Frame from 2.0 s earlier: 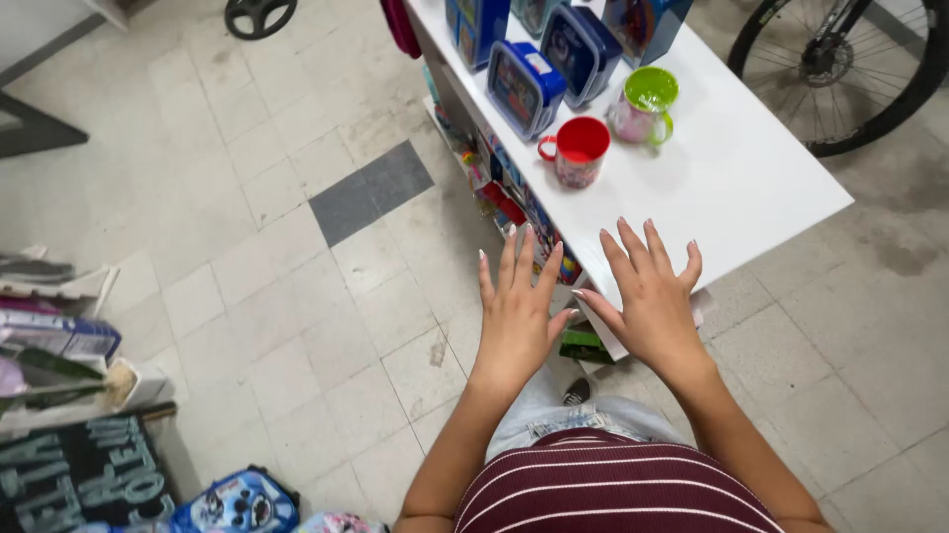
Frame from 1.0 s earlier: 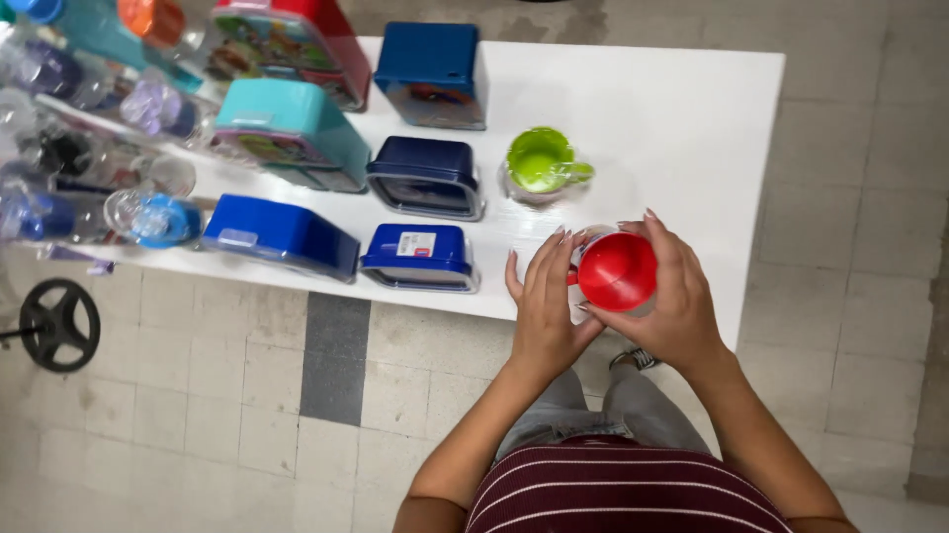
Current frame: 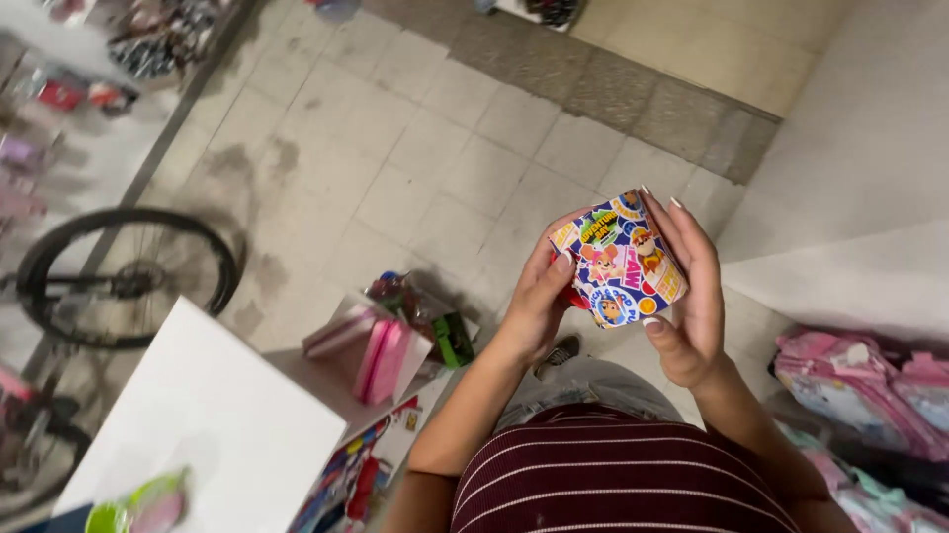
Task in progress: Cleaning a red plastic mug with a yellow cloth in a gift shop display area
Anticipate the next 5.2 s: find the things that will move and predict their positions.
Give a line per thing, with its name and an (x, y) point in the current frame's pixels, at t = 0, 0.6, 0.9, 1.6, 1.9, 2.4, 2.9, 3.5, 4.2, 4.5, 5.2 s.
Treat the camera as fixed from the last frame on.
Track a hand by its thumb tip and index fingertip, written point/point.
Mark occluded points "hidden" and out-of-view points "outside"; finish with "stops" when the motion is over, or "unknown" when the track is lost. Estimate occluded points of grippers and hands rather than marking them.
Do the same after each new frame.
red plastic mug with cartoon print: (618, 261) outside outside outside outside outside outside outside outside outside outside
left hand: (570, 254)/(586, 211) outside outside outside outside outside outside outside outside outside outside
right hand: (643, 326)/(676, 201) outside outside outside outside outside outside outside outside outside outside

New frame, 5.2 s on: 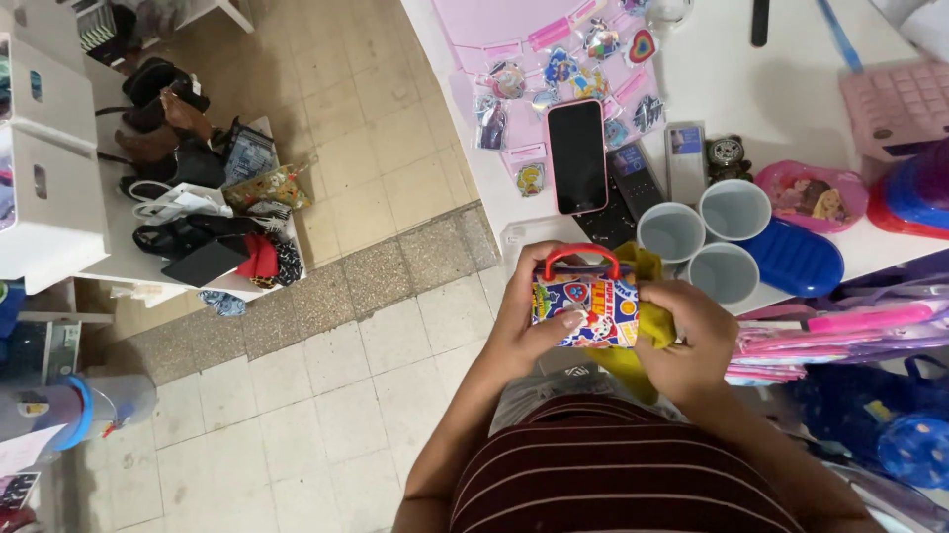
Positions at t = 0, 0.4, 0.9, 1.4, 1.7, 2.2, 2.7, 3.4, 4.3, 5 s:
red plastic mug with cartoon print: (584, 306) (569, 305) (582, 323) (595, 349) (598, 325) (597, 325) (582, 309) (581, 314) (576, 319) (576, 321)
yellow cloth: (641, 323) (631, 328) (614, 387) (603, 402) (610, 383) (613, 378) (596, 379) (610, 384) (626, 366) (617, 385)
left hand: (583, 321)/(571, 252) (537, 286)/(554, 254) (553, 304)/(577, 272) (569, 392)/(569, 320) (573, 339)/(581, 293) (568, 312)/(575, 277) (546, 328)/(559, 268) (590, 371)/(541, 253) (553, 316)/(566, 268) (542, 329)/(566, 276)
right hand: (634, 311)/(629, 296) (627, 359)/(612, 331) (593, 410)/(594, 348) (592, 406)/(584, 364) (599, 369)/(597, 341) (584, 370)/(588, 339) (591, 369)/(599, 337) (603, 375)/(610, 338) (574, 369)/(601, 368) (627, 436)/(589, 346)

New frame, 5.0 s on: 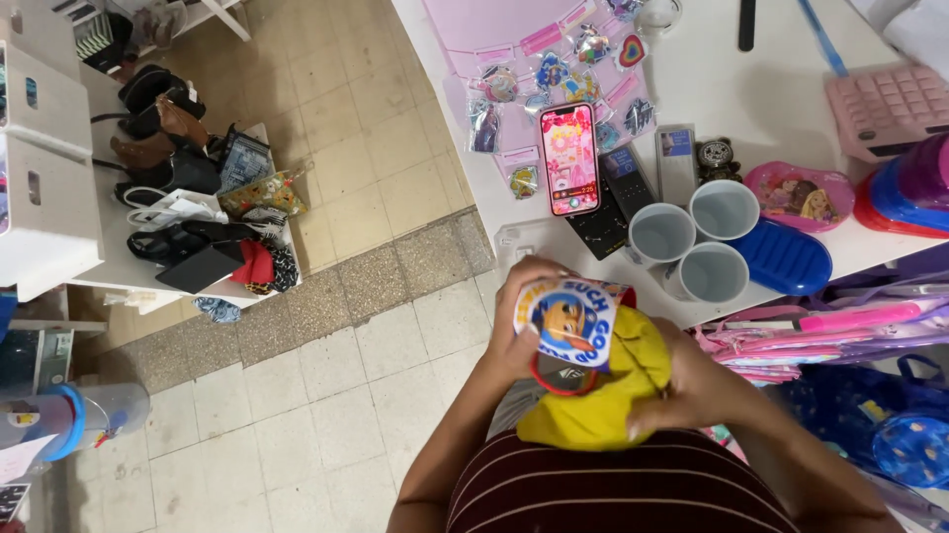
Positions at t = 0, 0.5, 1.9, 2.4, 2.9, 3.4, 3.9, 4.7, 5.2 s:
red plastic mug with cartoon print: (569, 321) (569, 315) (583, 327) (599, 327) (611, 316) (636, 313) (621, 296) (599, 296) (613, 300)
yellow cloth: (611, 385) (591, 371) (577, 398) (626, 382) (622, 380) (646, 392) (612, 375) (622, 354) (612, 370)
left hand: (536, 330)/(559, 278) (536, 260)/(577, 261) (530, 316)/(570, 278) (555, 279)/(603, 286) (571, 342)/(582, 297) (611, 380)/(600, 278) (613, 372)/(589, 281) (608, 343)/(582, 266) (618, 355)/(597, 270)
right hand: (622, 435)/(583, 346) (585, 371)/(588, 346) (560, 379)/(574, 328) (616, 380)/(629, 366) (610, 364)/(620, 326) (679, 349)/(702, 321) (607, 409)/(605, 384) (634, 392)/(609, 319) (623, 366)/(615, 324)

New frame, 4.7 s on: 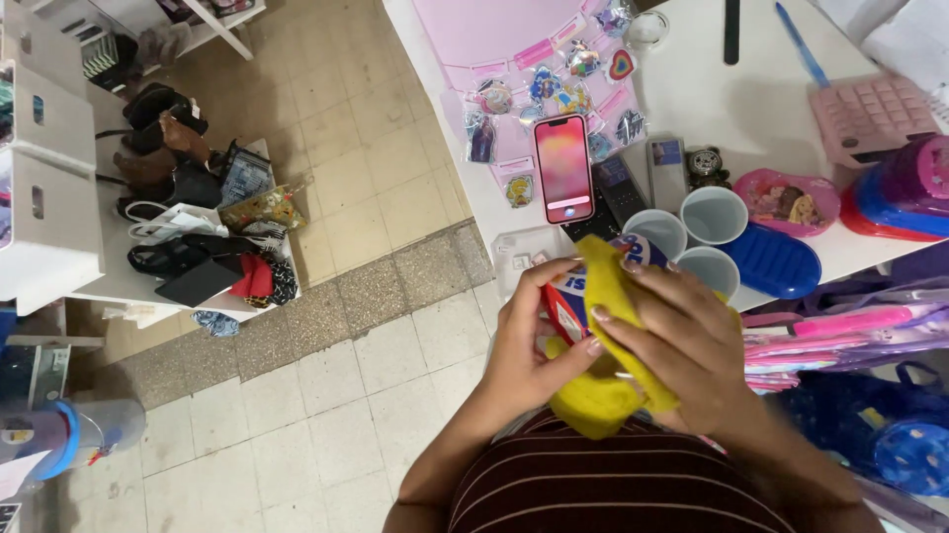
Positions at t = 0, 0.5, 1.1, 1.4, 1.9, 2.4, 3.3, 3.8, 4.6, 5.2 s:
red plastic mug with cartoon print: (593, 293) (606, 298) (606, 307) (593, 318) (594, 311) (598, 310) (605, 320) (613, 314) (643, 347) (614, 339)
yellow cloth: (615, 348) (607, 366) (606, 365) (638, 351) (644, 335) (638, 330) (646, 309) (655, 325) (683, 298) (646, 299)
left hand: (602, 339)/(576, 265) (612, 351)/(591, 269) (600, 368)/(601, 280) (587, 365)/(577, 282) (606, 379)/(552, 265) (607, 373)/(573, 275) (602, 379)/(573, 274) (613, 375)/(587, 257) (628, 399)/(636, 326) (629, 401)/(604, 292)
right hand: (628, 384)/(603, 315) (617, 361)/(609, 321) (608, 380)/(595, 343) (662, 338)/(649, 308) (647, 343)/(639, 296) (636, 351)/(637, 310) (654, 340)/(635, 287) (657, 383)/(643, 330) (701, 344)/(674, 296) (647, 356)/(631, 298)

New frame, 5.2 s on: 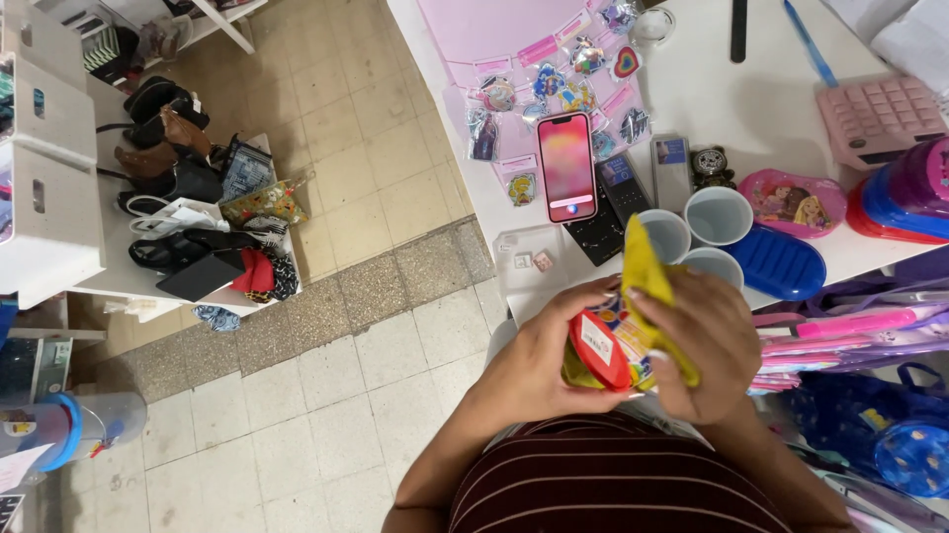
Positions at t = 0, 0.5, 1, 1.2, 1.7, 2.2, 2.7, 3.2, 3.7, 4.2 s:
red plastic mug with cartoon print: (617, 341) (610, 320) (600, 304) (627, 325) (635, 307) (602, 315) (600, 294) (616, 320) (616, 328) (636, 298)
yellow cloth: (649, 301) (666, 300) (653, 339) (594, 377) (609, 367) (609, 361) (621, 354) (617, 373) (610, 382) (656, 365)
left hand: (631, 403)/(606, 293) (609, 384)/(572, 268) (538, 298)/(572, 264) (579, 340)/(592, 270) (596, 346)/(593, 285) (595, 347)/(609, 278) (597, 306)/(604, 279) (622, 345)/(636, 299) (580, 348)/(588, 257) (628, 368)/(627, 315)
right hand: (650, 358)/(634, 299) (673, 372)/(652, 308) (650, 380)/(638, 315) (630, 385)/(638, 345) (645, 368)/(644, 343) (610, 356)/(606, 350) (634, 362)/(638, 283) (604, 380)/(606, 336) (619, 392)/(616, 346) (662, 323)/(679, 289)

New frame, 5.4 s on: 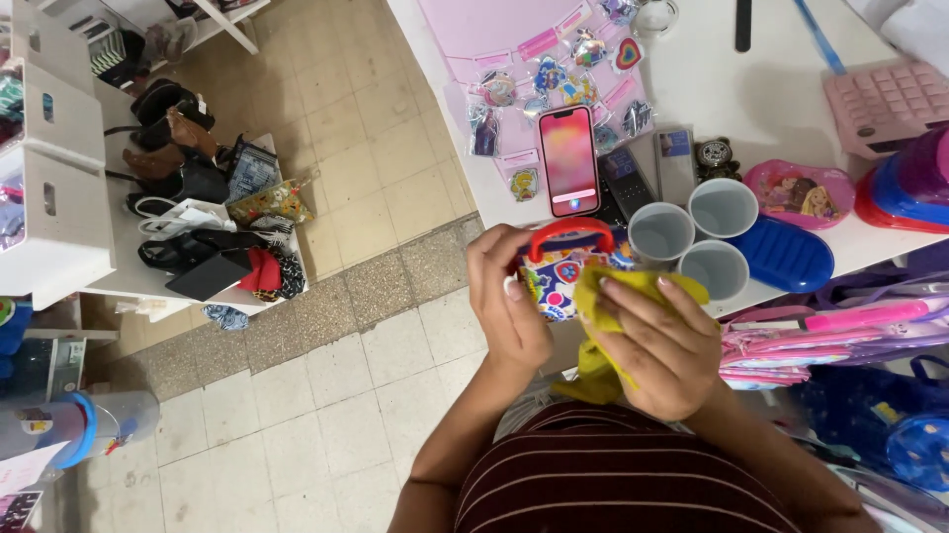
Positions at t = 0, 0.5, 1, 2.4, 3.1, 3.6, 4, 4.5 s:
red plastic mug with cartoon print: (574, 275) (594, 283) (590, 288) (624, 288) (625, 298) (636, 301) (617, 276) (634, 247)
yellow cloth: (615, 329) (620, 325) (628, 312) (647, 313) (643, 344) (687, 340) (643, 327) (635, 315)
left hand: (504, 290)/(528, 231) (533, 294)/(562, 238) (543, 305)/(540, 230) (625, 338)/(599, 245) (626, 354)/(610, 303) (632, 359)/(591, 300) (619, 342)/(581, 235) (620, 324)/(558, 234)
right hand: (602, 340)/(586, 323) (618, 323)/(606, 291) (596, 357)/(589, 302) (697, 336)/(666, 294) (655, 330)/(650, 261) (683, 333)/(710, 279) (655, 331)/(654, 289) (595, 362)/(570, 339)

